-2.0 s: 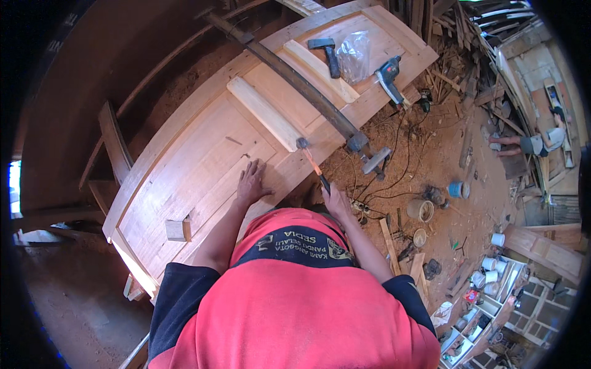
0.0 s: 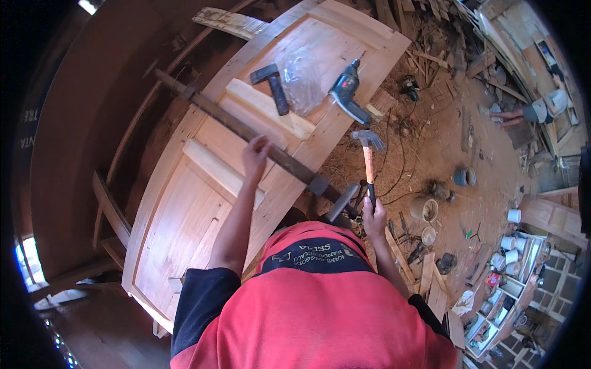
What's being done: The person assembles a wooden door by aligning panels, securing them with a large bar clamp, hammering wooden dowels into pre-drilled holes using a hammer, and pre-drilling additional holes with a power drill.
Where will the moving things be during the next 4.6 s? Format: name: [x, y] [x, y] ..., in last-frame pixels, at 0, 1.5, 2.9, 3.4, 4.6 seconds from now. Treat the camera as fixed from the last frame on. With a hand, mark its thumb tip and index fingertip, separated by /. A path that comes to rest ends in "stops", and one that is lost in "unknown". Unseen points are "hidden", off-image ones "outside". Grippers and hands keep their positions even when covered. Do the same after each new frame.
claw hammer with orange and black handle: [369, 166] [343, 137] [346, 143] [334, 149] [357, 144]
left hand: [268, 144]/[267, 142] [293, 151]/[293, 144] [296, 150]/[295, 150] [295, 150]/[294, 150] [288, 153]/[287, 149]
right hand: [366, 198]/[366, 206] [356, 163]/[358, 165] [354, 163]/[359, 164] [349, 166]/[356, 168] [359, 174]/[361, 171]

